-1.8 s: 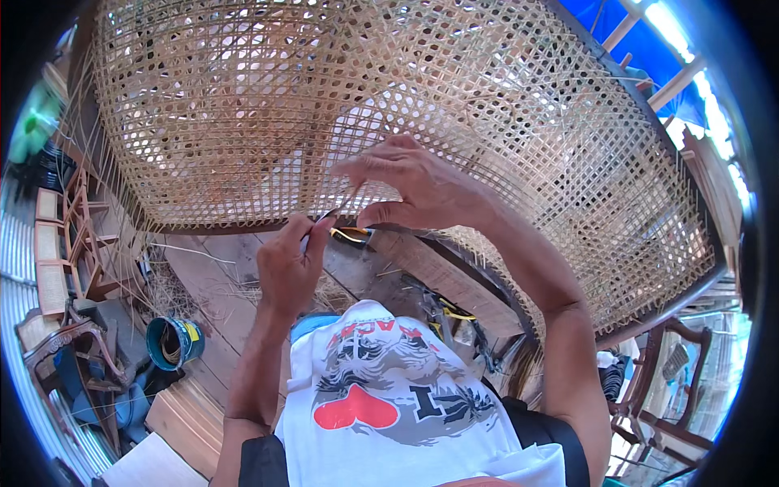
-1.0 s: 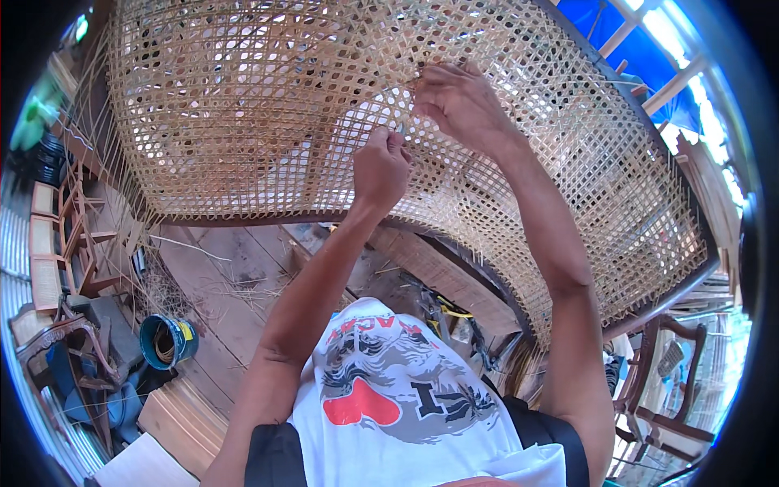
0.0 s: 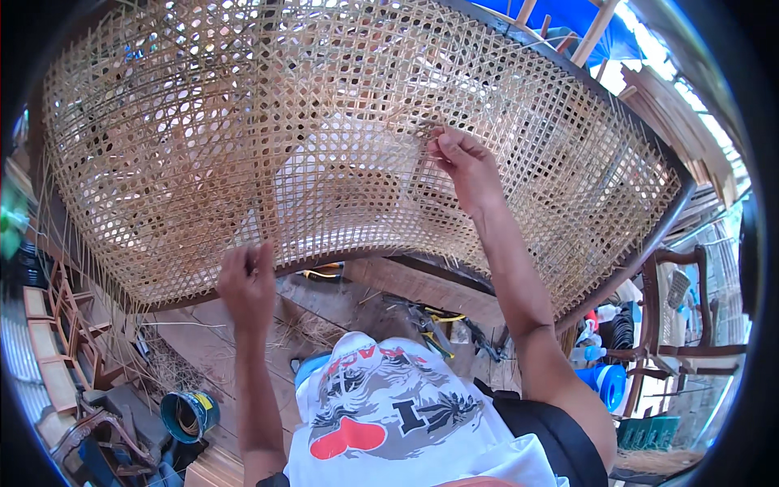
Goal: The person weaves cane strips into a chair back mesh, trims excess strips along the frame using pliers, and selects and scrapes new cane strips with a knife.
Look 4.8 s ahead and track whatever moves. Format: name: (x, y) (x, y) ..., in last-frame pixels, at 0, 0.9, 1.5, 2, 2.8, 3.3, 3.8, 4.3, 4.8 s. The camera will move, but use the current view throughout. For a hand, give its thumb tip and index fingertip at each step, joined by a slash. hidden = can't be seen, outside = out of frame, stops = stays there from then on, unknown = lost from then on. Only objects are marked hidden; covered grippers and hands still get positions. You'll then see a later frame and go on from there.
small metal weaving tool: (252, 256) (327, 162) (295, 216) (287, 218) (231, 312) (201, 372) (187, 395) (169, 352) (225, 296)
long thin cane strip: (428, 136) (403, 68) (343, 160) (335, 155) (302, 218) (239, 282) (223, 301) (182, 327) (254, 256)
left hand: (246, 248)/(234, 263) (316, 167)/(293, 182) (279, 217)/(279, 206) (266, 220)/(267, 213) (216, 305)/(214, 314) (188, 362)/(189, 373) (178, 384)/(173, 388) (157, 346)/(184, 335) (212, 281)/(205, 277)
right hand: (424, 138)/(414, 135) (397, 82)/(421, 90) (370, 133)/(370, 110) (371, 119)/(359, 108) (341, 138)/(355, 113) (274, 159)/(278, 139) (269, 147)/(263, 146) (174, 363)/(174, 339) (267, 246)/(249, 223)

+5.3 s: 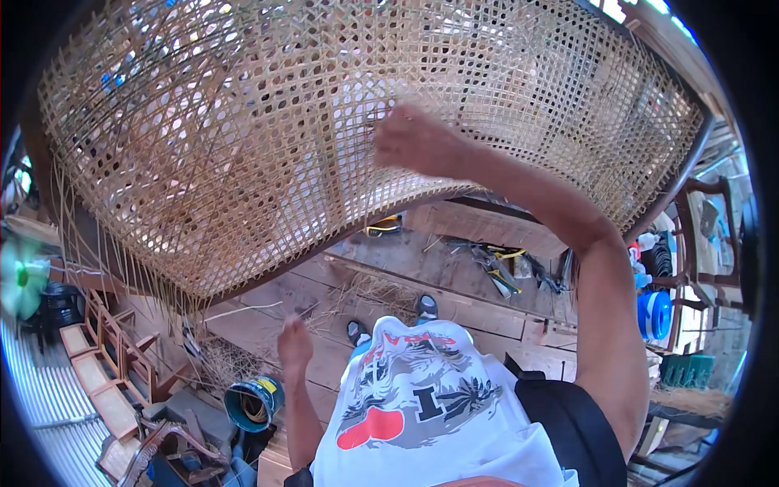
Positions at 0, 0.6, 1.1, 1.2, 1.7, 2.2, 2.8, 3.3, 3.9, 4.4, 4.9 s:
small metal weaving tool: (303, 314) (377, 225) (449, 183) (426, 188) (396, 136) (395, 132) (371, 200) (378, 143) (367, 143) (345, 258) (365, 166)
long thin cane strip: (371, 152) (478, 145) (487, 133) (427, 108) (403, 103) (385, 101) (384, 177) (378, 113) (372, 126) (351, 210) (369, 140)
left hand: (280, 326)/(276, 325) (358, 233)/(352, 230) (427, 191)/(420, 190) (400, 194)/(397, 196) (379, 153)/(380, 154) (378, 145)/(382, 150) (355, 208)/(348, 218) (356, 161)/(354, 167) (354, 145)/(355, 157) (328, 251)/(322, 264) (344, 184)/(343, 183)
right hand: (370, 154)/(358, 157) (562, 190)/(557, 182) (484, 90)/(465, 79) (416, 108)/(399, 103) (389, 113)/(388, 108) (376, 114)/(369, 113) (374, 183)/(376, 175) (369, 125)/(366, 115) (365, 142)/(362, 131) (353, 200)/(341, 186) (357, 142)/(358, 137)

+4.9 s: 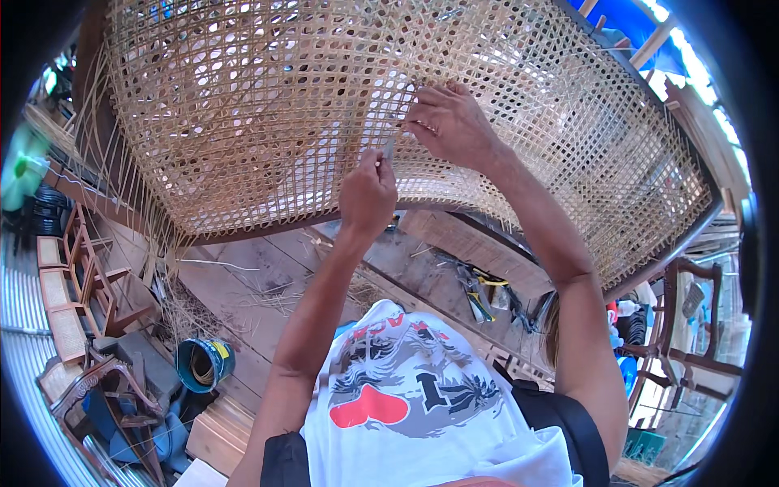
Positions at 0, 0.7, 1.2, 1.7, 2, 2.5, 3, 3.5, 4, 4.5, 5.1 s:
small metal weaving tool: (387, 152) (395, 140) (320, 243) (377, 160) (372, 147) (376, 146) (340, 185) (305, 232) (371, 168) (356, 159) (295, 232)
long thin cane strip: (399, 128) (400, 116) (349, 196) (396, 129) (389, 125) (380, 131) (368, 148) (453, 131) (417, 138) (395, 122) (363, 171)
left hand: (362, 163)/(361, 163) (370, 137)/(374, 150) (309, 234)/(300, 246) (356, 170)/(357, 174) (357, 156)/(354, 162) (351, 147)/(353, 161) (322, 182)/(314, 195) (300, 223)/(287, 236) (361, 164)/(340, 172) (347, 158)/(331, 174) (282, 221)/(278, 242)
right hand: (388, 127)/(390, 123) (386, 128)/(383, 125) (357, 182)/(356, 160) (383, 131)/(386, 126) (379, 127)/(383, 121) (365, 133)/(363, 132) (382, 143)/(379, 131) (445, 132)/(455, 114) (418, 129)/(420, 128) (414, 116)/(409, 109) (407, 126)/(409, 107)

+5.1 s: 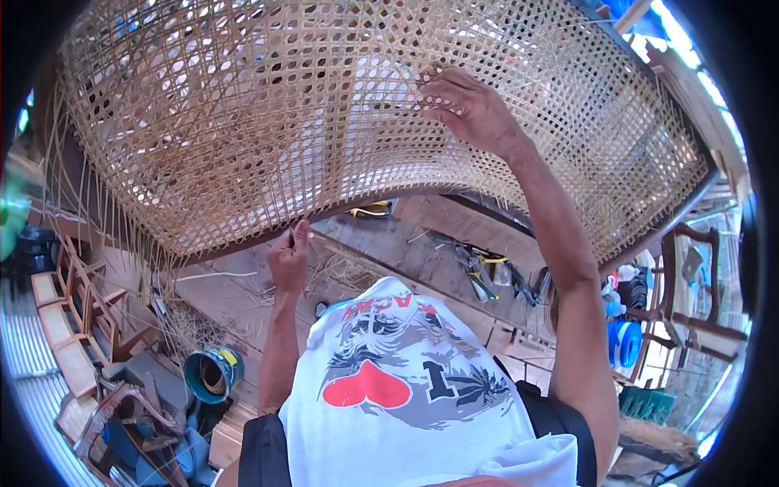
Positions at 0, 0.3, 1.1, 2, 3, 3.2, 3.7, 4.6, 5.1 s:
small metal weaving tool: (293, 237) (292, 251) (288, 328) (385, 390) (355, 322) (390, 321) (400, 342) (320, 327) (318, 298)
long thin cane strip: (359, 168) (373, 189) hidden hidden hidden hidden (575, 131) (350, 170) (332, 287)
left hand: (278, 228)/(276, 249) (279, 236)/(277, 249) (279, 314)/(278, 315) (381, 385)/(378, 386) (350, 313)/(346, 313) (380, 314)/(375, 315) (390, 335)/(386, 338) (310, 329)/(302, 332) (295, 307)/(294, 308)
right hand: (404, 117)/(403, 97) (406, 241)/(405, 228) (397, 366)/(398, 364) outside (697, 345)/(665, 361) (696, 312)/(668, 329) (565, 126)/(569, 122) (348, 174)/(328, 172) (325, 278)/(321, 280)

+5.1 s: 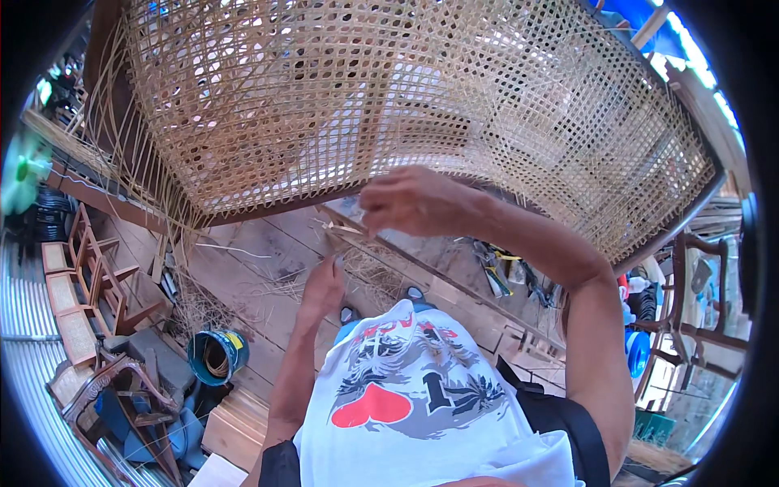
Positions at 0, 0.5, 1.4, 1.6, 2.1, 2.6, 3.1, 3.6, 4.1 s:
small metal weaving tool: (340, 262) (392, 143) (401, 127) (404, 132) (390, 140) (325, 282) (377, 158) (381, 133) (379, 135)
long thin cane strip: (363, 225) (423, 111) (414, 72) (408, 99) (405, 122) (357, 194) (403, 114) (405, 113) (395, 122)
left hand: (317, 267)/(315, 270) (372, 154)/(375, 157) (381, 133)/(384, 141) (369, 129)/(386, 140) (375, 137)/(373, 147) (304, 275)/(303, 279) (356, 168)/(358, 168) (365, 140)/(365, 146) (358, 126)/(370, 145)
right hand: (356, 216)/(353, 217) (429, 109)/(421, 103) (406, 81)/(404, 79) (399, 97)/(395, 93) (403, 118)/(406, 114) (365, 180)/(353, 169) (407, 114)/(397, 108) (398, 118)/(397, 116) (382, 126)/(384, 121)

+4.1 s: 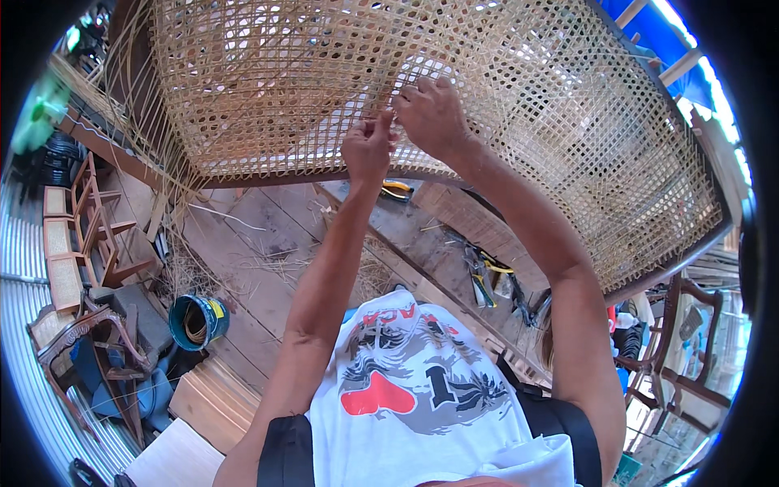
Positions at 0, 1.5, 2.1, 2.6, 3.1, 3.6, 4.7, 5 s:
small metal weaving tool: (375, 124) (366, 135) (356, 139) (279, 263) (337, 148) (345, 135) (308, 189) (316, 156)
long thin cane strip: (393, 113) (383, 113) (371, 122) (303, 216) (351, 119) (348, 108) (331, 130) (327, 129)
left hand: (354, 112)/(366, 133) (348, 137)/(347, 142) (334, 131)/(347, 147) (263, 246)/(259, 255) (315, 158)/(317, 159) (321, 136)/(327, 142) (280, 183)/(286, 185) (302, 156)/(305, 159)
right hand: (379, 115)/(382, 111) (369, 114)/(369, 109) (357, 124)/(352, 121) (299, 179)/(291, 170) (343, 119)/(345, 116) (341, 117)/(340, 113) (312, 141)/(314, 135) (312, 136)/(314, 130)

